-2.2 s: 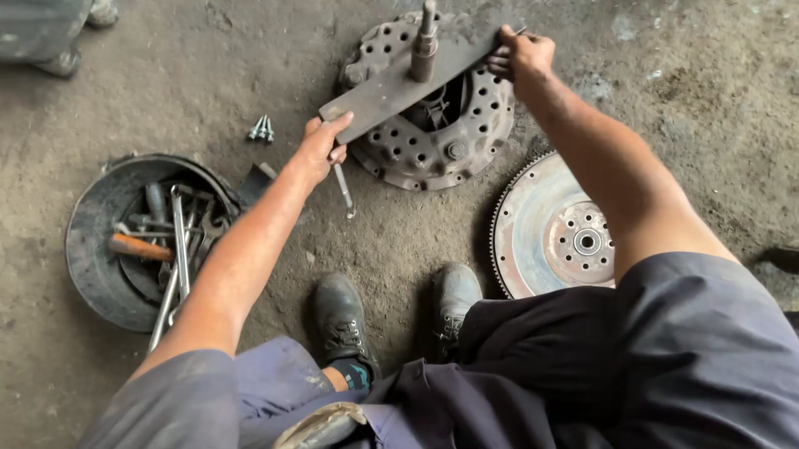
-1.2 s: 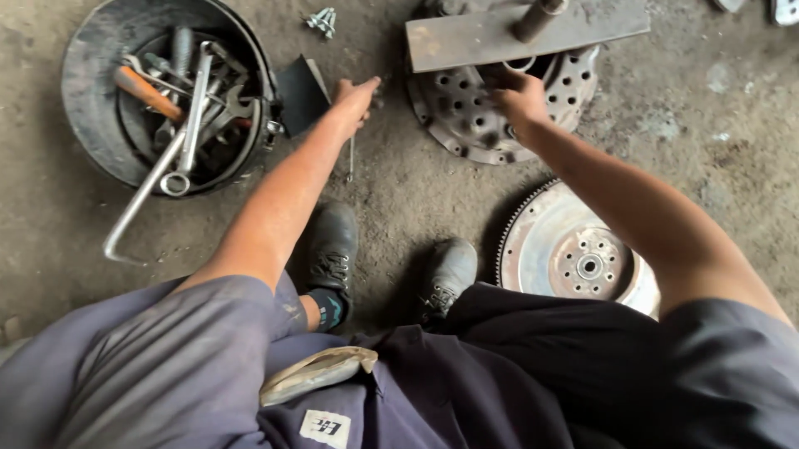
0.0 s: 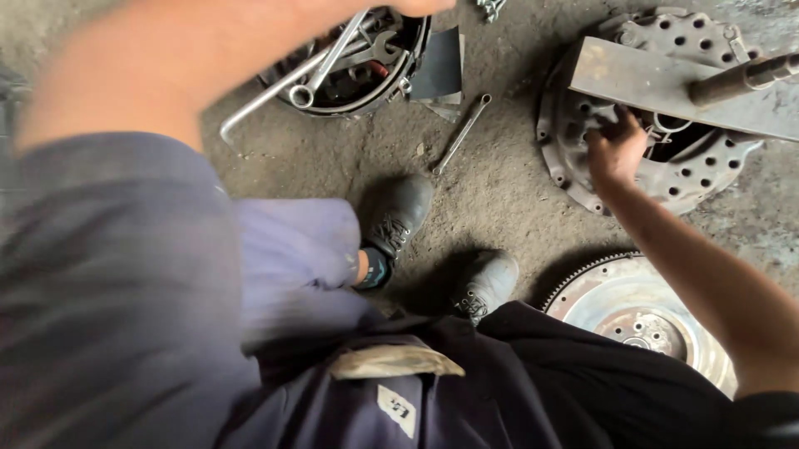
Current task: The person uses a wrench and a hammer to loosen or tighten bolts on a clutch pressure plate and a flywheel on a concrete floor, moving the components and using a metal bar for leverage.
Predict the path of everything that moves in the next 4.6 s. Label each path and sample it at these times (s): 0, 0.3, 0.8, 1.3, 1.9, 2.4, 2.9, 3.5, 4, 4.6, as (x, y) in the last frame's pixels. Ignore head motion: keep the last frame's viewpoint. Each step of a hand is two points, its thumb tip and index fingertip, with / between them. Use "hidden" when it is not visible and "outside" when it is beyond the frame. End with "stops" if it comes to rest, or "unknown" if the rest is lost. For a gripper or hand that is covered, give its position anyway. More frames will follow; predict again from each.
large open-end wrench: hidden hidden (337, 97) (446, 50) (592, 221) (600, 240) (604, 243) (652, 282) (607, 245) (599, 233)
right hand: (588, 135)/(599, 107) (530, 182)/(522, 171) (493, 224)/(482, 214) (456, 218)/(464, 167) (599, 212)/(581, 217) (612, 227)/(594, 229) (613, 229)/(594, 231) (650, 273)/(629, 259) (626, 223)/(609, 226) (622, 211)/(609, 217)

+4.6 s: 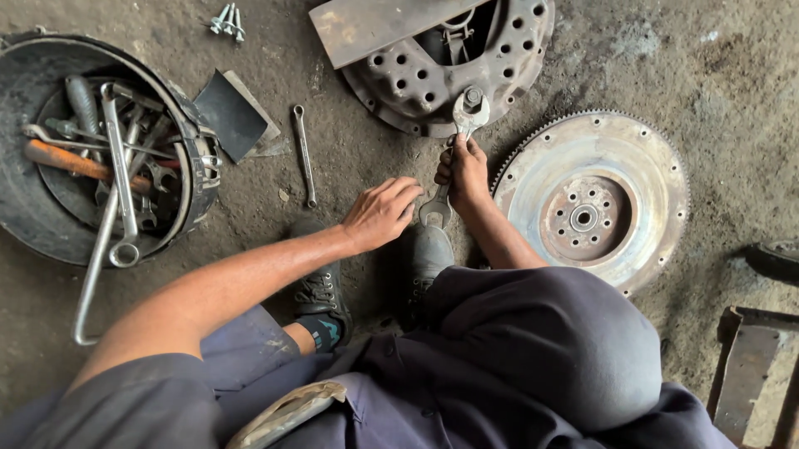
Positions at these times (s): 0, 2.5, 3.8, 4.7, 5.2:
large open-end wrench: (454, 162) (440, 199) (469, 159) (531, 163) (535, 149)
hammer with orange handle: (85, 166) (95, 122) (532, 279) (542, 276) (542, 273)
left hand: (410, 206)/(418, 190) (168, 130)/(147, 139) (460, 178)/(455, 176) (537, 163)/(571, 173) (542, 158)/(557, 158)
right hand: (460, 133)/(454, 144) (403, 189)/(385, 203) (562, 336)/(561, 339) (572, 348)/(569, 350) (570, 349)/(567, 351)

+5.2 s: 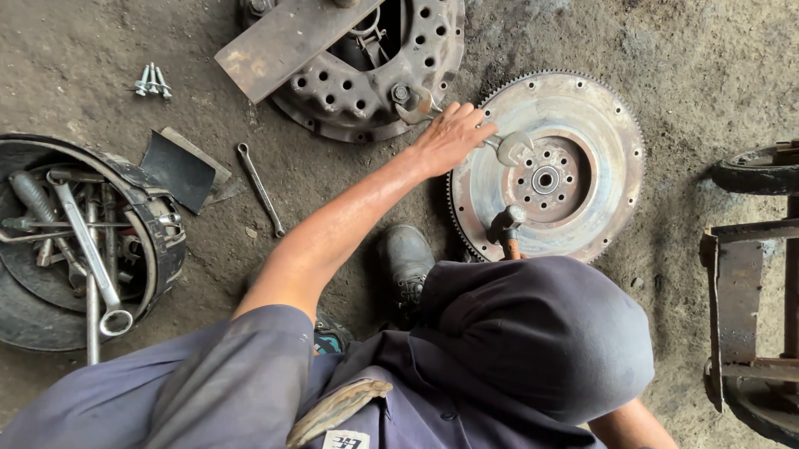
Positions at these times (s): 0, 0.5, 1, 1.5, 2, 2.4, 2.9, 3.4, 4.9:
large open-end wrench: (464, 127) (467, 115) (467, 110) (458, 109) (462, 108) (461, 110) (464, 119) (466, 110) (472, 76)
hammer with orange handle: (509, 242) (513, 244) (511, 246) (508, 244) (509, 243) (508, 243) (513, 248) (497, 250) (476, 133)
left hand: (473, 135)/(488, 132) (482, 127)/(488, 114) (499, 122)/(497, 108) (488, 123)/(475, 110) (491, 125)/(475, 113) (484, 125)/(465, 115) (452, 120)/(464, 73) (449, 111)/(459, 54) (455, 81)/(468, 54)
right hand: (538, 315)/(537, 316) (535, 318)/(534, 321) (531, 319)/(529, 320) (530, 321)/(528, 323) (529, 323)/(526, 325) (526, 321)/(523, 323) (488, 307)/(484, 308) (481, 270)/(476, 272) (467, 110)/(464, 123)

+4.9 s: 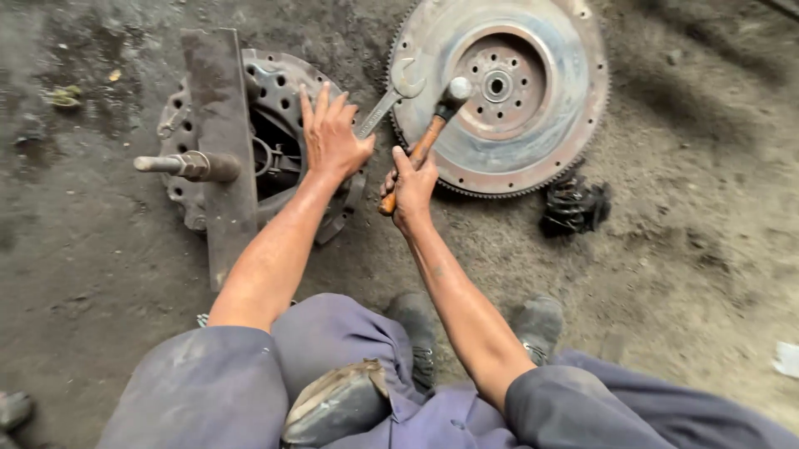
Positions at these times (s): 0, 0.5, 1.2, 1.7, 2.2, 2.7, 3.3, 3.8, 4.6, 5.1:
large open-end wrench: (376, 115) (384, 123) (382, 120) (371, 118) (356, 128) (373, 116) (372, 116) (360, 114) (370, 107) (375, 108)
hammer with orange handle: (424, 146) (423, 142) (487, 152) (445, 145) (458, 169) (458, 174) (463, 177) (463, 172) (441, 151) (415, 129)
left hand: (371, 134)/(355, 108) (380, 143)/(353, 96) (374, 142)/(340, 89) (366, 137)/(340, 83) (360, 148)/(353, 129) (382, 129)/(379, 118) (370, 123)/(377, 110) (359, 125)/(357, 115) (364, 130)/(354, 105) (370, 127)/(357, 101)
right hand: (398, 147)/(410, 150) (398, 144)/(408, 146) (458, 158)/(461, 159) (417, 158)/(429, 158) (428, 182)/(440, 177) (430, 192)/(442, 187) (435, 192)/(447, 186) (435, 191)/(447, 184) (416, 159)/(425, 159) (392, 137)/(402, 135)

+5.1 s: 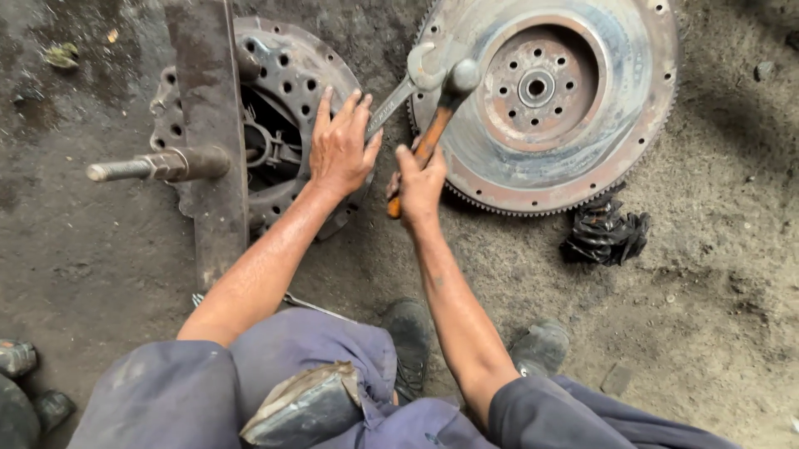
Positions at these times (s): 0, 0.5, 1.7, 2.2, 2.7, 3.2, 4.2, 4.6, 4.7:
large open-end wrench: (387, 107) (387, 102) (363, 90) (337, 70) (323, 61) (342, 123) (354, 70) (356, 71) (351, 65)
hammer with orange handle: (432, 137) (426, 142) (446, 134) (360, 122) (377, 97) (507, 209) (507, 237) stops
perforated clutch pressure plate: (260, 132) (260, 132) (260, 132) (264, 132) (266, 132) (291, 125) stops
left hand: (380, 131)/(367, 98) (378, 127)/(359, 85) (360, 115)/(338, 74) (342, 106)/(315, 70) (340, 103)/(304, 71) (353, 148)/(326, 119) (384, 140)/(345, 98) (383, 150)/(348, 102) (382, 149)/(345, 100)
right hand: (404, 146)/(417, 141) (421, 150)/(426, 153) (431, 141)/(438, 133) (372, 145)/(376, 127) (392, 118)/(399, 105) (506, 207)/(525, 184) (361, 92)/(337, 74) (348, 84)/(343, 70) (348, 83)/(338, 65)

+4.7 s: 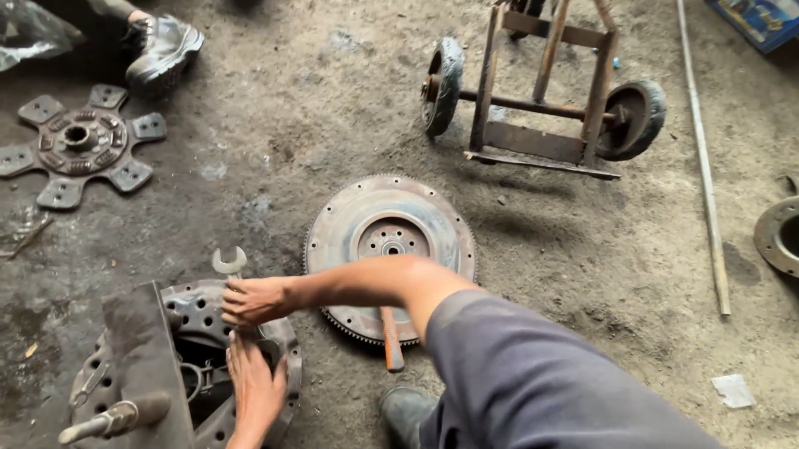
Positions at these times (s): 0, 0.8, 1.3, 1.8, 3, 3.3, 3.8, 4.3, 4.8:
large open-end wrench: (242, 306) (325, 331) (331, 346) (325, 372) (328, 381) (327, 380) (323, 384) (314, 388) (284, 331)
left hand: (285, 357)/(243, 331) (277, 352)/(267, 348) (270, 356)/(261, 343) (273, 350)/(260, 340) (282, 348)/(270, 339) (281, 350)/(268, 339) (279, 354)/(267, 343) (276, 358)/(263, 348) (273, 373)/(261, 360)
right hand: (241, 321)/(231, 311) (305, 335)/(316, 338) (309, 347)/(320, 357) (298, 367)/(305, 378) (304, 371)/(308, 384) (300, 367)/(308, 381) (294, 371)/(302, 389) (287, 375)/(296, 389) (277, 346)/(309, 326)

